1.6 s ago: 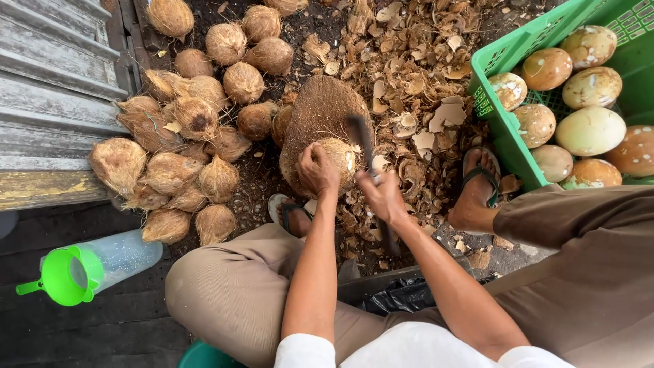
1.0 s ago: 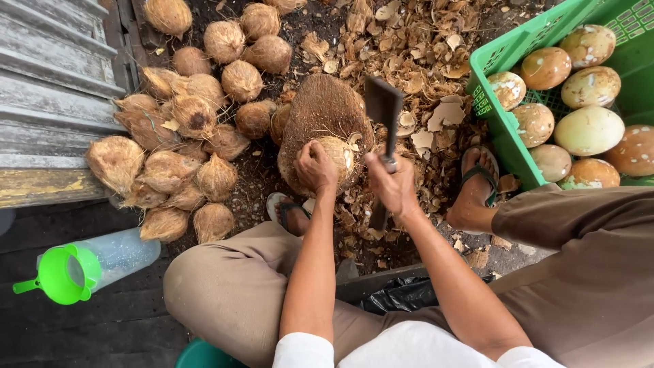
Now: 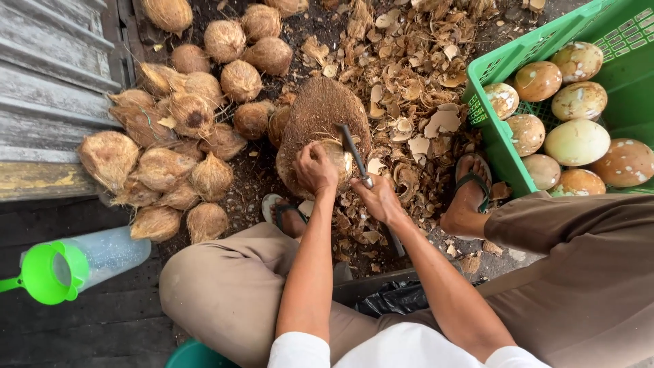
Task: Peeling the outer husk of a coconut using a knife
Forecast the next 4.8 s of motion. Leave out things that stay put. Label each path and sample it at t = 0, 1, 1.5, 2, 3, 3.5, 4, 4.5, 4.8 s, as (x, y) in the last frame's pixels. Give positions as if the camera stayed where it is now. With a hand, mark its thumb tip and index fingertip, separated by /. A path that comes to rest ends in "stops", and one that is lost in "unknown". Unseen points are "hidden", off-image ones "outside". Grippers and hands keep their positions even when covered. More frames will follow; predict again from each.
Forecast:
long-handled cleaver knife: (364, 176) (377, 161) (368, 180) (387, 159) (379, 161) (404, 149) (395, 160) (362, 183) (369, 181)
right hand: (354, 182)/(361, 193) (363, 165)/(367, 179) (357, 186)/(365, 195) (371, 163)/(377, 180) (362, 168)/(369, 188) (385, 150)/(391, 174) (377, 162)/(382, 179) (360, 185)/(368, 198) (358, 181)/(369, 196)

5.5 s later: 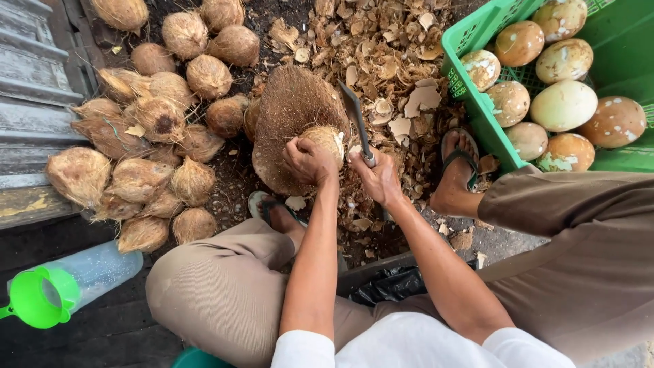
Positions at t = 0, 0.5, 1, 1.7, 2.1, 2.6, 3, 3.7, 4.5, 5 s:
long-handled cleaver knife: (366, 151) (368, 148) (354, 160) (353, 155) (365, 151) (358, 163) (360, 159) (357, 153) (355, 159) (364, 147)
left hand: (301, 141)/(303, 141) (307, 129)/(299, 136) (300, 128)/(296, 130) (301, 130)/(297, 133) (299, 132)/(297, 134) (301, 135)/(295, 137) (318, 127)/(297, 132) (298, 130)/(299, 127) (300, 135)/(297, 134) (293, 138)/(292, 136)
right hand: (351, 154)/(361, 171) (357, 153)/(364, 165) (344, 166)/(353, 180) (340, 166)/(345, 180) (346, 158)/(352, 175) (348, 176)/(354, 184) (358, 173)/(360, 172) (345, 159)/(354, 174) (341, 166)/(356, 179) (346, 151)/(358, 168)

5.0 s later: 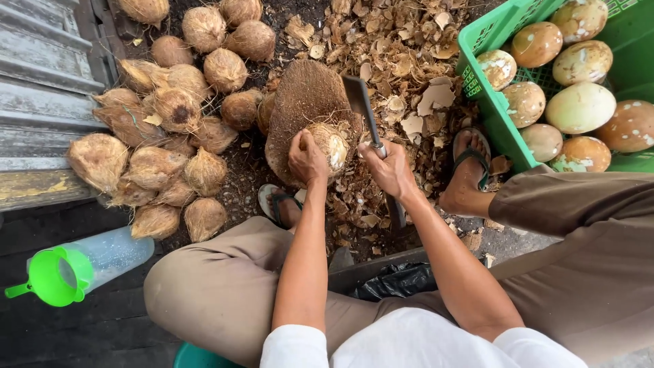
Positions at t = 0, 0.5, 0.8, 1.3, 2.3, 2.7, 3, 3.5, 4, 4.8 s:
long-handled cleaver knife: (377, 143) (379, 133) (363, 147) (386, 139) (366, 154) (367, 156) (368, 152) (363, 157) stops
left hand: (307, 133)/(306, 131) (308, 134)/(305, 134) (310, 137)/(306, 136) (324, 133)/(305, 138) (308, 122)/(310, 126) (309, 124)/(311, 128) stops
right hand: (360, 147)/(371, 165) (356, 148)/(366, 172) (350, 153)/(359, 172) (372, 139)/(378, 156) (354, 159)/(362, 173) (357, 158)/(363, 173) (353, 154)/(358, 171) (354, 164)/(364, 178) (355, 161)/(365, 177) (352, 161)/(360, 174)

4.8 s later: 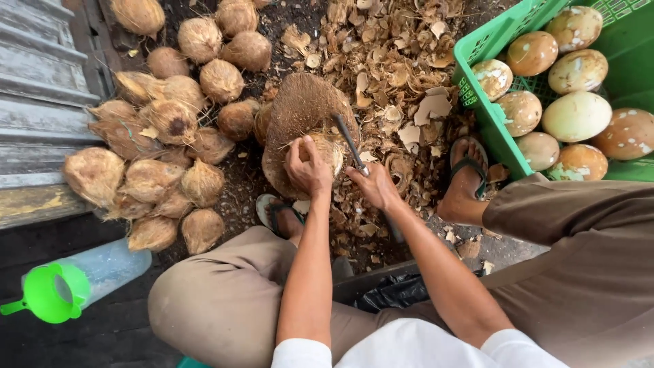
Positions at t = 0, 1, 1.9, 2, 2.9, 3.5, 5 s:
long-handled cleaver knife: (361, 166) (360, 176) (361, 164) (367, 157) (351, 172) (367, 155) (371, 151)
right hand: (350, 170)/(358, 184) (350, 188)/(361, 197) (348, 171)/(357, 182) (357, 162)/(365, 176) (346, 180)/(356, 193) (352, 159)/(360, 177) (357, 152)/(359, 166)

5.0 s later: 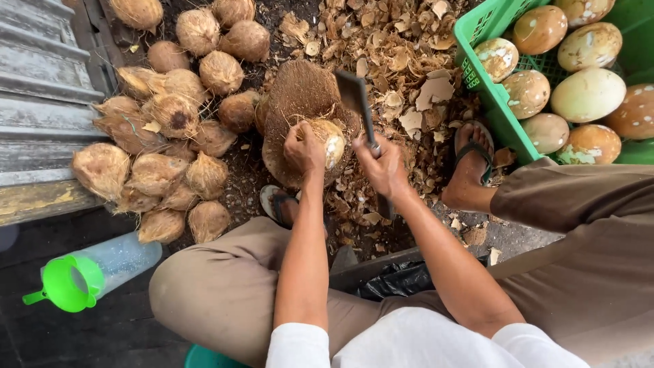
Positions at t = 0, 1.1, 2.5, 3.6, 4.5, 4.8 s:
long-handled cleaver knife: (371, 139) (375, 133) (375, 137) (350, 161) (362, 155) (366, 151)
right hand: (357, 141)/(360, 155) (355, 137)/(362, 157) (356, 142)/(360, 160) (343, 163)/(354, 178) (350, 155)/(360, 171) (353, 154)/(364, 171)

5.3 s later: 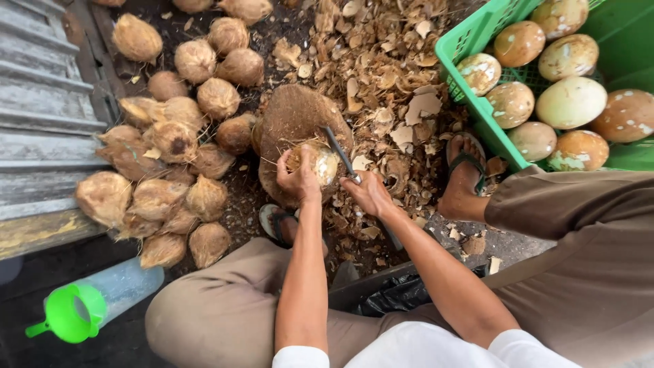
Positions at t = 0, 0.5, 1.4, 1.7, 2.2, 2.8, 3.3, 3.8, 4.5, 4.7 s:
long-handled cleaver knife: (353, 174) (353, 165) (358, 162) (350, 172) (346, 171) (359, 161) (354, 162) (371, 149) (362, 156) (348, 178)
left hand: (310, 142)/(295, 147) (300, 142)/(291, 144) (297, 149)/(294, 149) (296, 146)/(293, 148) (297, 148)/(294, 147) (298, 147)/(291, 147) (297, 136)/(302, 143) (293, 136)/(298, 143) (290, 136)/(296, 145) (288, 138)/(295, 143)
right hand: (341, 184)/(353, 194) (340, 171)/(344, 181) (345, 162)/(352, 179) (339, 175)/(349, 190) (338, 170)/(349, 188) (347, 166)/(355, 180) (337, 165)/(348, 183) (352, 154)/(356, 173) (342, 161)/(350, 181) (337, 188)/(344, 197)

